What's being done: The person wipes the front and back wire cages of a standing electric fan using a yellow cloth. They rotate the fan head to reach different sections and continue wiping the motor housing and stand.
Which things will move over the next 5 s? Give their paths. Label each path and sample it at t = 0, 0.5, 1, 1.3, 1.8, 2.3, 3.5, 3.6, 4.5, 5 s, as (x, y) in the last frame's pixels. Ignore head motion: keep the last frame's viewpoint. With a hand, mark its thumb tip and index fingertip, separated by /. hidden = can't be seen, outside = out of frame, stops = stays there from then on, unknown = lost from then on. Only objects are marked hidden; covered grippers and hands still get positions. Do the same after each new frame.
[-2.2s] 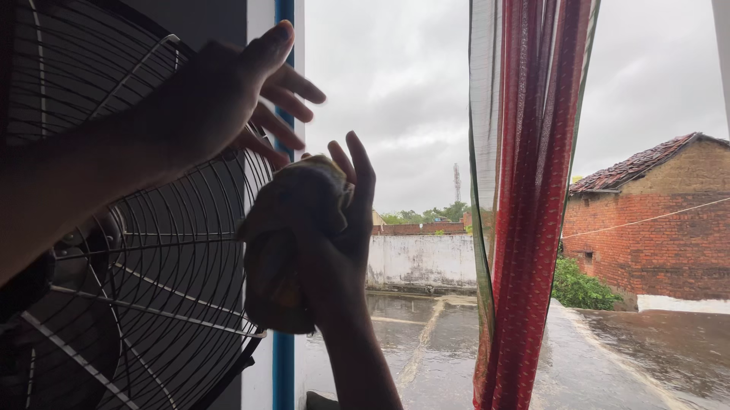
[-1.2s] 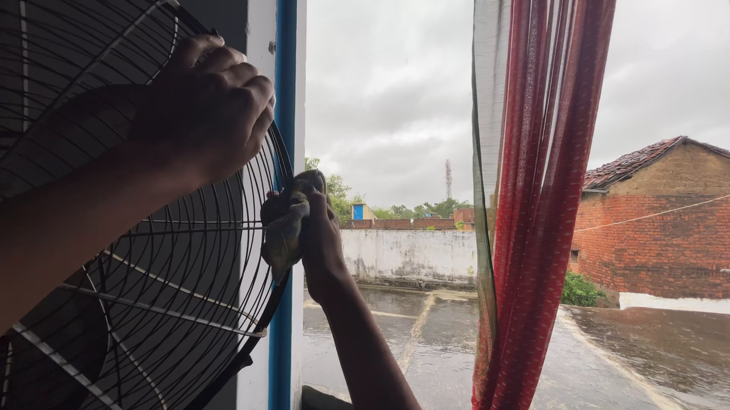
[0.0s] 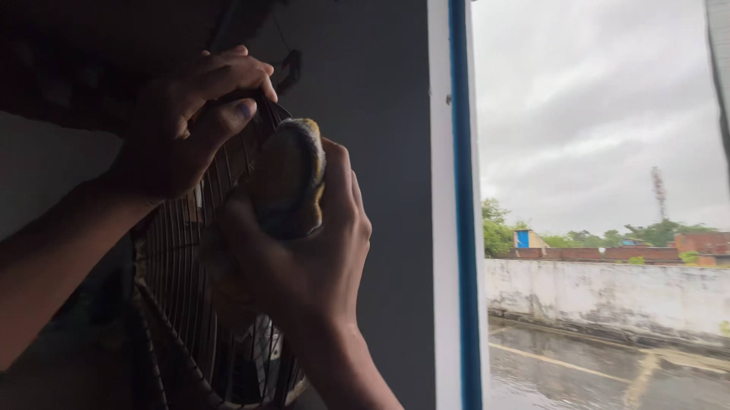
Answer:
yellow striped cloth: (274, 205) (176, 246) (96, 76) (173, 194) (156, 114) (202, 235) (120, 225) (127, 275) (201, 397) (231, 346)
black standing fan: (211, 251) (134, 244) (117, 254) (129, 259) (142, 265) (137, 262) (147, 266) (150, 280) (168, 289) (168, 289)
left hand: (250, 107)/(271, 91) (126, 120)/(137, 78) (53, 73)/(83, 37) (85, 112)/(85, 54) (124, 61)/(120, 85) (124, 87)/(97, 97) (78, 128)/(84, 71) (78, 168)/(83, 102) (70, 377)/outside outside/(220, 376)
right hand: (234, 198)/(287, 144) (178, 212)/(193, 165) (85, 59)/(98, 34) (177, 180)/(170, 145) (149, 107)/(149, 66) (207, 213)/(213, 184) (117, 235)/(119, 169) (128, 289)/(124, 218) (220, 366)/(222, 329) (203, 399)/(200, 353)

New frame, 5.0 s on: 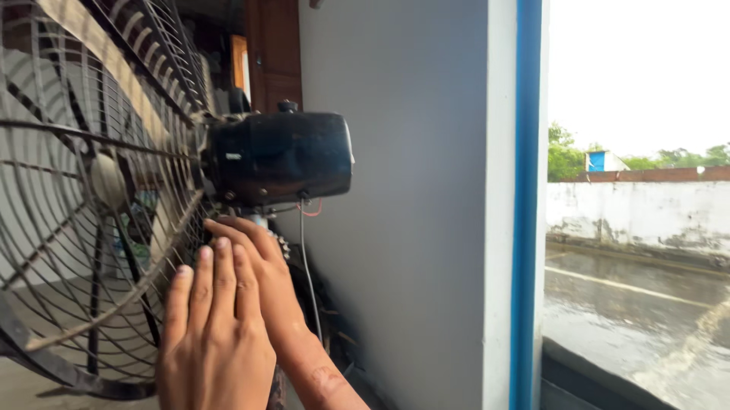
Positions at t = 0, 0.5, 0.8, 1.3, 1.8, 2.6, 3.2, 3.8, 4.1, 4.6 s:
yellow striped cloth: (235, 213) (255, 150) (282, 85) (252, 82) (293, 87) (311, 97) (300, 116) (261, 120) (188, 125) (59, 155)
black standing fan: (177, 165) (177, 165) (177, 158) (181, 152) (177, 149) (187, 153) (187, 162) (172, 149) (160, 149) (151, 157)
left hand: (243, 289)/(229, 240) (278, 193)/(248, 127) (292, 109)/(278, 60) (314, 82)/(305, 74) (337, 79)/(334, 54) (366, 123)/(357, 101) (347, 151)/(329, 104) (257, 145)/(240, 94) (183, 132)/(166, 104) (106, 122)/(164, 107)
right hand: (217, 259)/(208, 218) (286, 143)/(249, 138) (322, 91)/(322, 84) (344, 105)/(323, 96) (354, 115)/(324, 120) (401, 122)/(340, 116) (380, 107)/(327, 112) (316, 87)/(333, 92) (213, 109)/(282, 83) (63, 138)/(159, 73)

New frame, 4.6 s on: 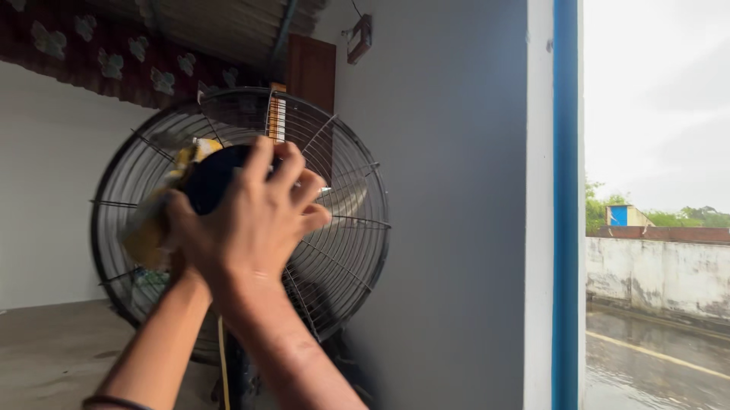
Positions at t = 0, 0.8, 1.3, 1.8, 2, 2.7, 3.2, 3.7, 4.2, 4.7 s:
yellow striped cloth: (160, 211) (171, 108) (299, 116) (341, 159) (350, 158) (355, 137) (382, 213) (399, 155) (410, 188) (390, 184)
black standing fan: (237, 216) (247, 212) (256, 213) (257, 212) (266, 214) (272, 204) (279, 214) stops
left hand: (202, 182)/(250, 170) (193, 128)/(211, 126) (294, 87)/(309, 71) (365, 145)/(341, 119) (373, 175)/(371, 144) (351, 125)/(359, 100) (384, 210)/(392, 196) (386, 160)/(404, 169) (411, 190)/(421, 208) (395, 214)/(418, 201)
right hand: (179, 202)/(265, 149) (326, 192)/(335, 144) (340, 206)/(409, 196) (348, 232)/(390, 213) (351, 235)/(397, 216) (358, 240)/(405, 232) (371, 258)/(393, 229) (367, 256)/(392, 236) (379, 254)/(407, 230) (390, 256)/(381, 245)

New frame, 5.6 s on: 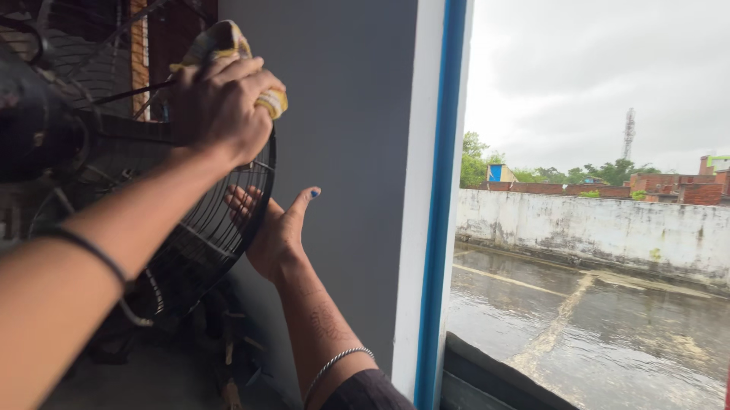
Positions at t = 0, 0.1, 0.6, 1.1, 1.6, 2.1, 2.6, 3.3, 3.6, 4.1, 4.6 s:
yellow striped cloth: (228, 63) (229, 69) (218, 197) (198, 204) (216, 93) (189, 123) (199, 90) (169, 230) (192, 113) (178, 141) (147, 218)
black standing fan: (74, 137) (73, 141) (77, 137) (72, 129) (58, 129) (54, 122) (60, 124) (50, 124) (58, 123) (55, 123) (34, 126)
left hand: (253, 96)/(276, 89) (249, 112)/(274, 105) (233, 236)/(262, 224) (225, 245)/(242, 237) (203, 95)/(216, 71) (188, 153)/(213, 123) (177, 117)/(186, 52) (173, 267)/(198, 226) (175, 144)/(178, 93) (178, 172)/(197, 146) (117, 203)/(130, 177)
right hand: (317, 189)/(242, 189) (317, 196)/(245, 193) (323, 185)/(252, 188) (285, 161)/(270, 165) (224, 143)/(239, 162) (230, 146)/(243, 162) (233, 147)/(242, 163) (229, 147)/(240, 164) (231, 144)/(240, 163) (233, 146)/(243, 164) (225, 149)/(238, 167)

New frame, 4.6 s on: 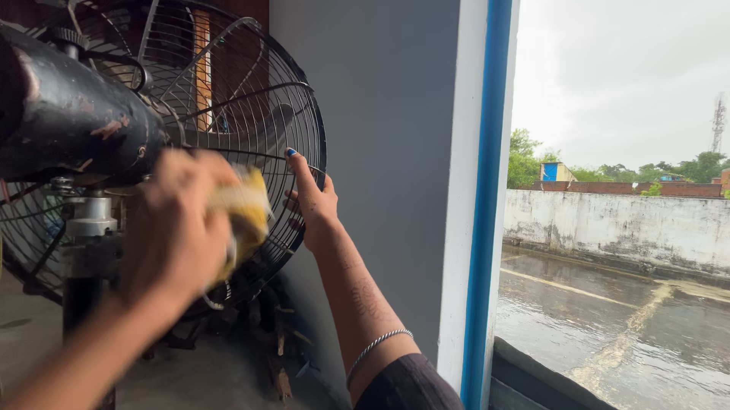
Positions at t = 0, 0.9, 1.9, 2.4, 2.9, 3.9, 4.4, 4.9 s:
yellow striped cloth: (237, 214) (228, 235) (232, 210) (250, 242) (259, 347) (183, 233) (210, 211) (230, 235)
black standing fan: (151, 139) (176, 145) (170, 144) (161, 147) (171, 158) (159, 152) (158, 153) (160, 160)
left hand: (215, 201)/(227, 179) (239, 279)/(255, 236) (235, 252)/(259, 212) (214, 176)/(240, 149) (237, 308)/(257, 267) (180, 255)/(173, 211) (237, 234)/(242, 200) (229, 268)/(242, 227)
right hand: (294, 156)/(302, 172) (301, 158)/(305, 176) (302, 164)/(307, 177) (277, 224)/(266, 220) (274, 229)/(272, 236) (290, 237)/(344, 224) (270, 227)/(269, 222) (272, 231)/(274, 220)

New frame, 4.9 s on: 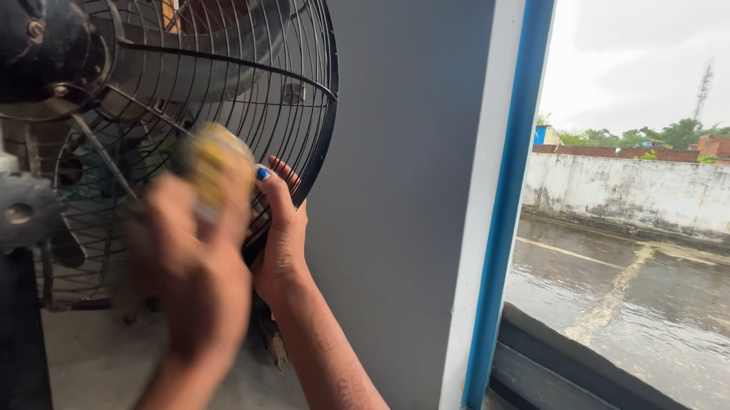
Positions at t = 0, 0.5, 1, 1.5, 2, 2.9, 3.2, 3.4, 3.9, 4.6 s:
yellow striped cloth: (211, 177) (227, 212) (217, 223) (215, 219) (205, 174) (298, 175) (269, 214) (281, 221) (294, 161) (184, 108)
black standing fan: (94, 51) (101, 47) (91, 41) (90, 41) (111, 59) (140, 54) (155, 57) (157, 58) (160, 47) (90, 44)
left hand: (212, 221)/(227, 165) (248, 231)/(244, 179) (227, 253)/(251, 197) (233, 245)/(226, 203) (212, 205)/(229, 151) (299, 218)/(342, 163) (265, 252)/(277, 199) (272, 224)/(301, 181) (293, 185)/(330, 143) (196, 123)/(182, 56)
right hand: (269, 174)/(269, 162) (277, 167)/(271, 158) (273, 164)/(272, 161) (272, 166)/(269, 171) (279, 174)/(274, 175) (405, 141)/(330, 134) (392, 148)/(328, 127) (387, 153)/(319, 132) (357, 132)/(304, 139) (235, 118)/(220, 49)

